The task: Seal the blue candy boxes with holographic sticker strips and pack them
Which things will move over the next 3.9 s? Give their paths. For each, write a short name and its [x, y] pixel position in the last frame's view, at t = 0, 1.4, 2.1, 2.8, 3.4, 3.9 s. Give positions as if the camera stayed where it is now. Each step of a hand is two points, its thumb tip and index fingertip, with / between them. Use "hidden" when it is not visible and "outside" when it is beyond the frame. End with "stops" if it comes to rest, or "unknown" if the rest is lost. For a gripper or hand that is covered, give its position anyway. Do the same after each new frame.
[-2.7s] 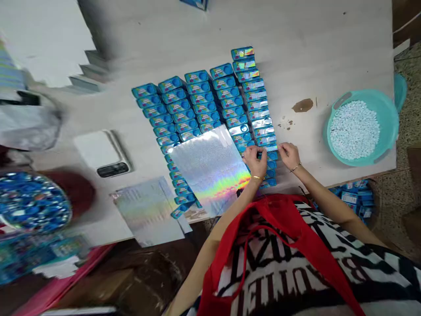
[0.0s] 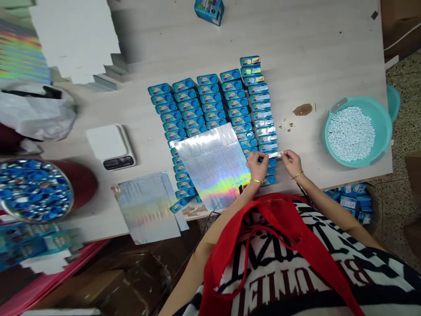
holographic sticker strip: hidden hidden hidden [216, 133] [234, 159] [272, 164]
left hand: [266, 155]/[266, 158] [211, 130]/[214, 127] [214, 133]/[213, 127] [215, 137]/[220, 137] [226, 159]/[222, 163] [265, 165]/[264, 167]
right hand: [281, 152]/[282, 158] [228, 144]/[221, 134] [226, 144]/[221, 134] [216, 124]/[221, 127] [238, 151]/[240, 156] [280, 162]/[281, 168]

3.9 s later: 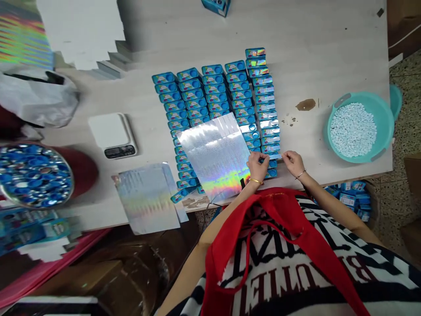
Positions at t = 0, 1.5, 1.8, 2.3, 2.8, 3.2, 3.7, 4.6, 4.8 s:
holographic sticker strip: hidden hidden [208, 126] [213, 149] [267, 166] [273, 165] [271, 165] hidden hidden
left hand: [267, 157]/[266, 159] [204, 121]/[206, 122] [203, 123]/[208, 124] [209, 150]/[207, 154] [259, 167]/[256, 169] [265, 165]/[264, 167] [265, 165]/[261, 163] [201, 125]/[206, 124] [203, 128]/[207, 128]
right hand: [282, 154]/[283, 160] [213, 121]/[209, 114] [208, 117]/[211, 122] [201, 115]/[204, 117] [272, 165]/[276, 170] [280, 164]/[282, 169] [280, 166]/[277, 162] [216, 131]/[210, 124] [215, 132]/[210, 124]

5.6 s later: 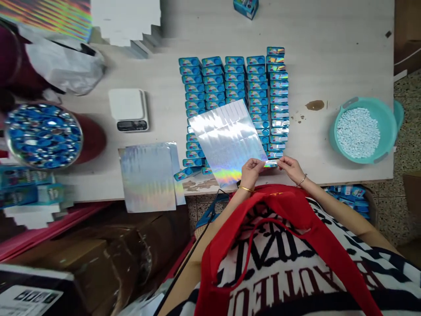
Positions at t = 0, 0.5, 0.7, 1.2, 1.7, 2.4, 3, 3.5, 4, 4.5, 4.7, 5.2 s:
row of blue candy boxes: [278, 138] [278, 138] [278, 138] [278, 138] [278, 138] [277, 138] [295, 136] [293, 131] stops
row of blue candy boxes: [278, 76] [278, 76] [278, 76] [278, 76] [278, 76] [278, 76] [278, 76] [276, 80] [295, 78] [303, 74] stops
left hand: [265, 161]/[260, 164] [271, 160]/[270, 161] [270, 162]/[270, 165] [271, 162]/[270, 164] [269, 162]/[265, 157] [275, 164]/[281, 143] [298, 165]/[302, 143] [276, 95]/[281, 86] [296, 94]/[301, 86] [229, 97]/[230, 91] [208, 107]/[207, 106] [216, 94]/[221, 95]
right hand: [276, 161]/[279, 167] [286, 160]/[287, 166] [285, 163]/[286, 169] [285, 163]/[284, 168] [282, 169]/[278, 162] [268, 121]/[271, 107] [287, 122]/[290, 108] [268, 60]/[268, 49] [289, 62]/[288, 51] [281, 68]/[287, 53] [234, 92]/[233, 83] [223, 91]/[227, 99]

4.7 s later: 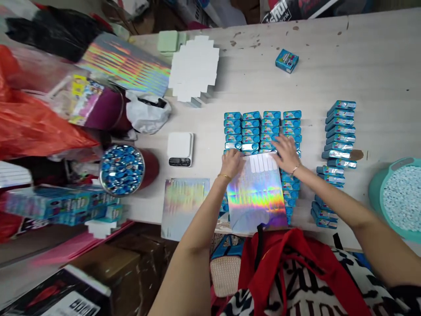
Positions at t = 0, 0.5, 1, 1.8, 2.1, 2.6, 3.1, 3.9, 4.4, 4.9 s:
holographic sticker sheet: [255, 192] [263, 189] [264, 186] [261, 180] [261, 180] [261, 180] [261, 180] [260, 191] [266, 187] [261, 183]
holographic sticker strip: hidden [256, 153] [257, 167] [289, 118] [296, 112] [293, 114] stops
holographic sticker strip: hidden hidden hidden hidden hidden hidden hidden hidden [255, 154] [245, 152]
left hand: [245, 159]/[244, 157] [254, 152]/[258, 150] [254, 167]/[255, 169] [281, 118]/[279, 121] [288, 112]/[288, 114] [288, 113]/[282, 107] [274, 120]/[273, 119] [248, 155]/[248, 158] [252, 155]/[256, 153] [237, 148]/[235, 153]
right hand: [272, 152]/[272, 142] [261, 147]/[263, 153] [261, 148]/[261, 153] [295, 115]/[296, 125] [303, 110]/[303, 117] [301, 114]/[299, 115] [295, 123]/[293, 119] [254, 154]/[257, 154] [260, 147]/[262, 152] [256, 147]/[255, 145]

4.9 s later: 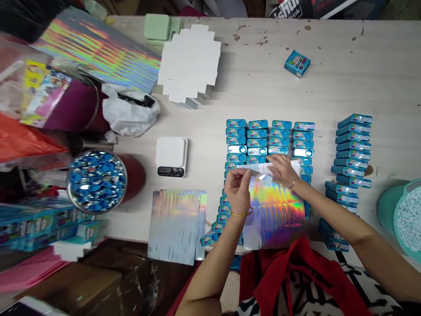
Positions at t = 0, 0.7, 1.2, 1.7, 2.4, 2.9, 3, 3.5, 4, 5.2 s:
holographic sticker strip: [259, 176] [304, 149] [313, 136] [308, 136] [303, 138] stops
holographic sticker strip: hidden hidden hidden hidden hidden hidden hidden [261, 170] [263, 165] [304, 145]
left hand: [250, 172]/[247, 175] [299, 146]/[291, 150] [308, 131]/[300, 136] [302, 134]/[301, 137] [299, 134]/[293, 129] [258, 166]/[257, 165] [258, 166]/[257, 168] [257, 174]/[261, 172] [251, 162]/[246, 168] [300, 143]/[292, 137]
right hand: [269, 166]/[265, 161] [314, 148]/[311, 156] [325, 133]/[316, 140] [317, 135]/[316, 142] [314, 145]/[307, 140] [266, 168]/[264, 164] [262, 169]/[261, 166] [262, 163]/[262, 167] [274, 165]/[265, 166] [316, 147]/[312, 142]

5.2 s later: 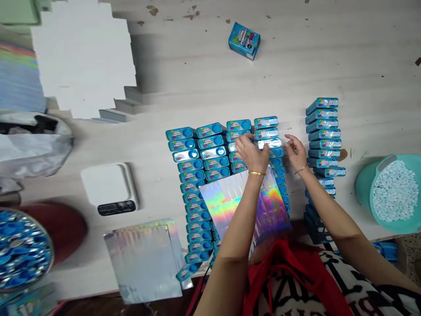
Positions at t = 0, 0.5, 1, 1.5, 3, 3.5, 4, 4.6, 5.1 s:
holographic sticker sheet: [245, 211] [245, 211] [248, 220] [247, 220] [250, 217] [250, 217] [250, 217] [244, 227] [237, 228]
holographic sticker strip: hidden hidden hidden [215, 207] [277, 152] [275, 152] stops
holographic sticker strip: hidden hidden hidden hidden hidden hidden hidden [206, 195] [197, 231]
left hand: [265, 142]/[254, 137] [231, 161]/[234, 159] [208, 189]/[210, 186] [213, 212]/[216, 211] [271, 152]/[266, 153] [271, 151]/[259, 146] [221, 177]/[221, 169] [201, 196]/[206, 192] [194, 232]/[193, 236]
right hand: [285, 143]/[281, 137] [269, 152]/[264, 142] [216, 184]/[222, 185] [215, 181]/[220, 183] [285, 149]/[284, 150] [289, 166]/[282, 150] [278, 162]/[274, 147] [207, 188]/[214, 190] [198, 192]/[206, 187]

